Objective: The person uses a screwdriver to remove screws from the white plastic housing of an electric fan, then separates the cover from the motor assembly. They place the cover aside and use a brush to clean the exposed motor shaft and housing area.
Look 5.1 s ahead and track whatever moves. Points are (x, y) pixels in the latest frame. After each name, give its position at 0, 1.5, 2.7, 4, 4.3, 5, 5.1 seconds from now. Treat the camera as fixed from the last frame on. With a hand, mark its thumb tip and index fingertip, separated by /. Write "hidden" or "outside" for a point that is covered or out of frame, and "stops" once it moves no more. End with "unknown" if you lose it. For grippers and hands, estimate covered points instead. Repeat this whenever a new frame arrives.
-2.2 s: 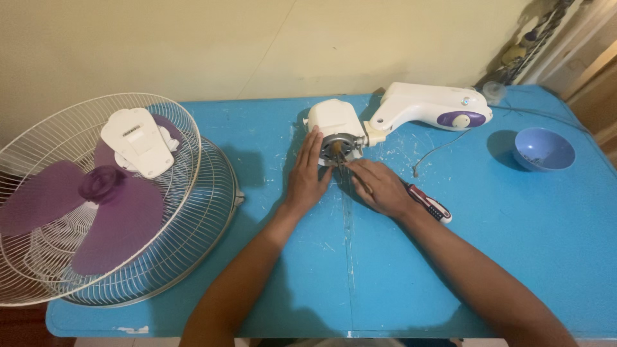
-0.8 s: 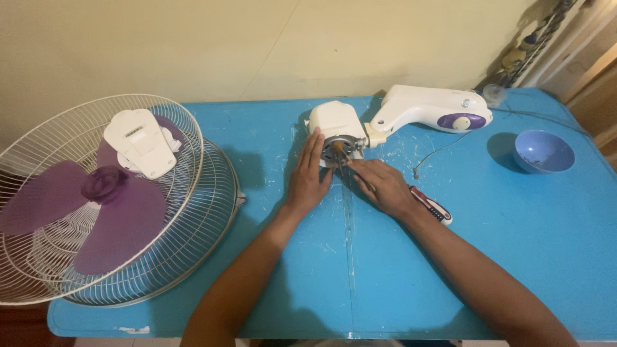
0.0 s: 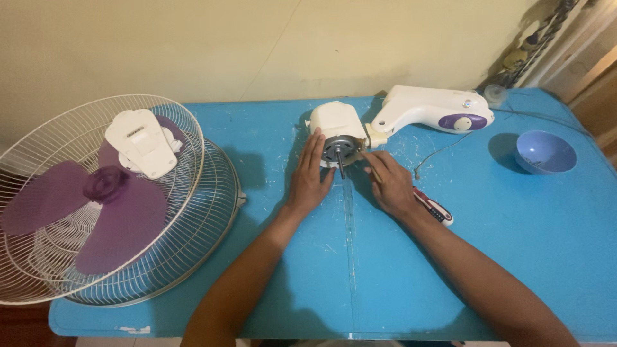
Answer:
small paintbrush: (364, 157) (337, 151) hidden hidden hidden hidden hidden
left hand: (334, 168)/(322, 134) (341, 174)/(348, 162) (318, 175)/(327, 158) (319, 191)/(337, 178) (312, 190)/(323, 172) (307, 191)/(323, 171) (311, 190)/(328, 170)

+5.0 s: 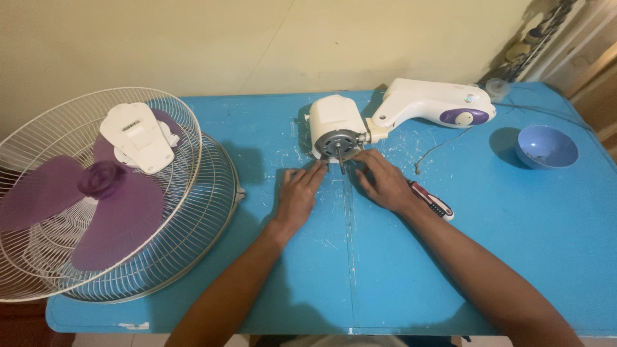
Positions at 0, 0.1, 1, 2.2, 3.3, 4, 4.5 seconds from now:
small paintbrush: hidden hidden (345, 169) (362, 155) stops
left hand: (306, 188)/(322, 167) (311, 186)/(328, 167) (347, 180)/(350, 171) (347, 173)/(344, 168) stops
right hand: (358, 174)/(355, 158) (359, 174)/(355, 158) (353, 186)/(350, 162) (361, 167)/(359, 160) (365, 164)/(362, 155) stops

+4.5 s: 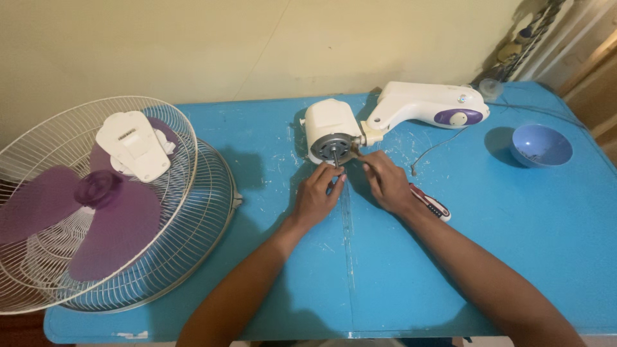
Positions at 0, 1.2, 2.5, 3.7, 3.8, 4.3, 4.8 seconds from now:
small paintbrush: (361, 158) (369, 154) (359, 154) (348, 160) (344, 159) (333, 153) (330, 152)
left hand: (344, 177)/(341, 170) (344, 179)/(342, 173) (345, 180)/(343, 170) (350, 188)/(347, 158) (351, 189)/(350, 160) (340, 174)/(336, 155) (337, 178)/(339, 161)
right hand: (365, 167)/(361, 157) (367, 159)/(370, 150) (362, 168)/(359, 153) (351, 181)/(353, 172) (350, 180)/(351, 172) (355, 175)/(357, 163) (354, 178)/(355, 169)

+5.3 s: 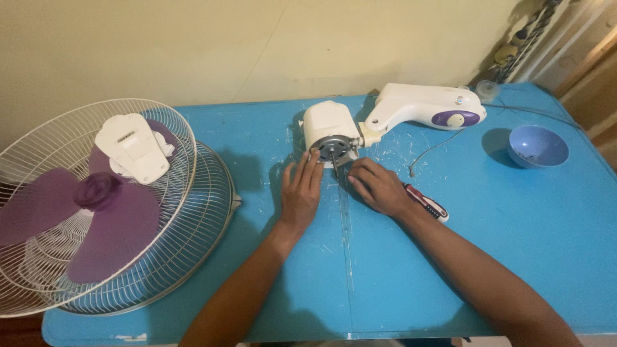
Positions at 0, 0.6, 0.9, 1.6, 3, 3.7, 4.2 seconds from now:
small paintbrush: (315, 156) (321, 163) (319, 163) (315, 159) (321, 165) (335, 167) (338, 172)
left hand: (318, 175)/(321, 162) (333, 182)/(327, 174) (330, 184)/(325, 168) (328, 185)/(318, 161) (340, 188)/(329, 173) (342, 195)/(337, 181) (348, 198)/(347, 183)

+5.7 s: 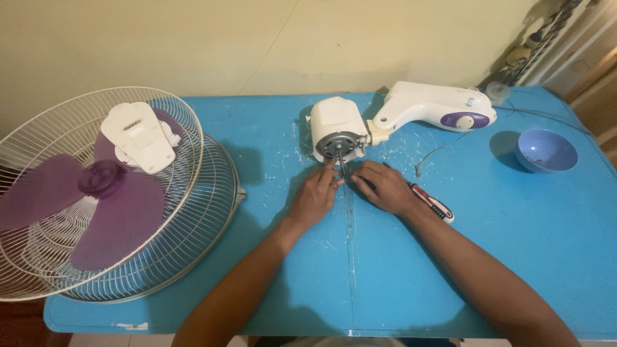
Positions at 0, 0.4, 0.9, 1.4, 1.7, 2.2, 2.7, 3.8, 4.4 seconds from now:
small paintbrush: (335, 164) (344, 169) (346, 172) (348, 172) (349, 173) (361, 158) (361, 156) stops
left hand: (338, 182)/(335, 160) (352, 199)/(350, 190) (349, 186)/(342, 174) (355, 192)/(342, 182) (359, 203)/(346, 192) (347, 181)/(345, 172) (350, 187)/(347, 155) (345, 182)/(346, 155) (344, 181)/(346, 156)
right hand: (354, 180)/(357, 176) (354, 181)/(356, 175) (356, 185)/(352, 170) (349, 193)/(355, 177) (352, 193)/(349, 175) (362, 171)/(362, 159) (358, 178)/(357, 161) (365, 170)/(362, 157) (361, 169)/(360, 160)

